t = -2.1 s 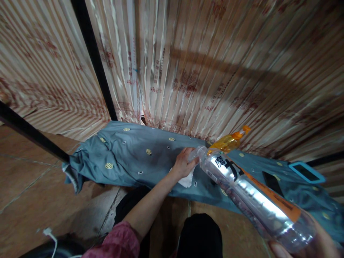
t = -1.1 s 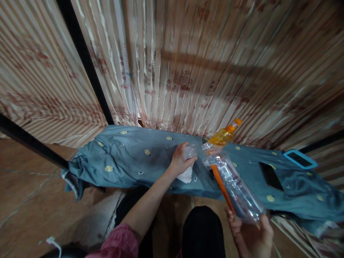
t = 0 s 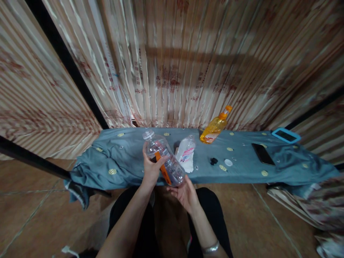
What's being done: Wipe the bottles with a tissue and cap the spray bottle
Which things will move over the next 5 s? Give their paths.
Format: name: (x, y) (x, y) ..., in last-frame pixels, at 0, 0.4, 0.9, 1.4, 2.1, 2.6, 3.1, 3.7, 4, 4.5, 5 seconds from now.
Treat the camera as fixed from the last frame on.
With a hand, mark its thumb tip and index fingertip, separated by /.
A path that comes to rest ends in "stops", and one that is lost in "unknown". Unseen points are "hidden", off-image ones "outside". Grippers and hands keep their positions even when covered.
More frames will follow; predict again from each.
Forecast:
large clear bottle with orange label: (166, 161) (152, 154) (157, 149) (159, 148) (163, 147) stops
white bottle cap: (228, 163) (228, 163) (227, 163) (183, 149) (161, 135) stops
left hand: (167, 155)/(148, 141) (162, 154)/(135, 138) (166, 154)/(143, 137) (168, 156)/(147, 138) (172, 156)/(151, 138) stops
right hand: (181, 174)/(173, 176) (226, 167)/(232, 164) (222, 160)/(226, 159) (185, 151)/(185, 146) (163, 141)/(162, 133) (163, 144)/(161, 137) (161, 143)/(166, 137) (161, 144)/(166, 138) (161, 144)/(162, 136) stops

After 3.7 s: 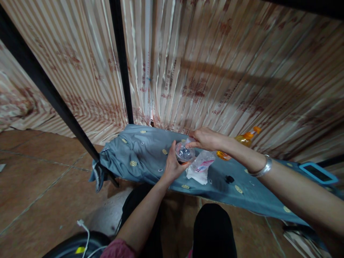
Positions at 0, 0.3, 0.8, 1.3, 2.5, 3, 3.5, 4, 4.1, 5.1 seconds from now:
large clear bottle with orange label: (185, 152) (183, 151) (184, 151) (184, 151) (177, 135) stops
white bottle cap: (191, 140) (189, 140) (190, 141) (189, 139) (182, 121) stops
black spray cap: (230, 179) (230, 179) (230, 179) (230, 179) (230, 179) (230, 179) (226, 177) (230, 149) (226, 147) (216, 147)
left hand: (192, 162)/(175, 140) (190, 161)/(174, 140) (189, 162)/(174, 140) (189, 161)/(174, 140) (186, 156)/(170, 138) (191, 158)/(183, 143) (193, 152)/(191, 161) (209, 164)/(200, 147) (209, 164)/(202, 148) (210, 164)/(205, 152)
right hand: (186, 147)/(191, 143) (186, 147)/(188, 140) (186, 147)/(187, 140) (184, 147)/(187, 142) (178, 128)/(180, 122) (221, 144)/(224, 141) (222, 177)/(224, 173) (227, 151)/(225, 148) (223, 148)/(221, 145) (213, 151)/(212, 143)

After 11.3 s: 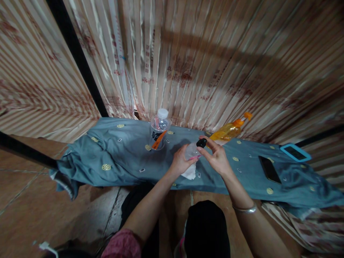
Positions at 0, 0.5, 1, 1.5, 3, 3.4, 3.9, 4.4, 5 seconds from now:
white tissue: (190, 172) (190, 172) (190, 172) (190, 172) (189, 172) (191, 168) (204, 155) (194, 155) (192, 159)
right hand: (197, 146)/(199, 138) (197, 145)/(199, 140) (197, 144)/(199, 140) (198, 145)/(200, 140) (190, 161)/(193, 157) (194, 160)/(196, 158) (205, 151)/(203, 147) (190, 142)/(192, 141) (191, 146)/(196, 143)

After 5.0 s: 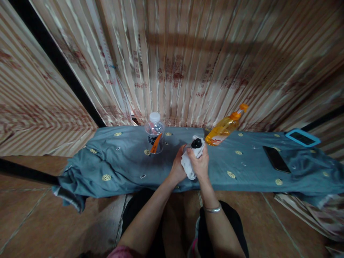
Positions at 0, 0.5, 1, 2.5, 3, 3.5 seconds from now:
white tissue: (190, 160) (190, 157) (191, 160) (192, 173) (201, 154) (205, 150)
left hand: (196, 161)/(190, 147) (200, 174)/(193, 153) (199, 176)/(195, 154) (192, 159)/(187, 146) (201, 163)/(190, 145) (203, 168)/(195, 149)
right hand: (189, 146)/(194, 143) (189, 138)/(193, 137) (191, 145)/(196, 142) (190, 162)/(192, 159) (201, 149)/(198, 147) (193, 146)/(196, 144)

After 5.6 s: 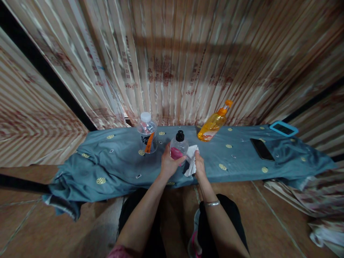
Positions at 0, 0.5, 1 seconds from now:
white tissue: (191, 160) (180, 165) (183, 174)
right hand: (188, 151)/(188, 151) (174, 159)/(179, 148) (178, 148)/(180, 144)

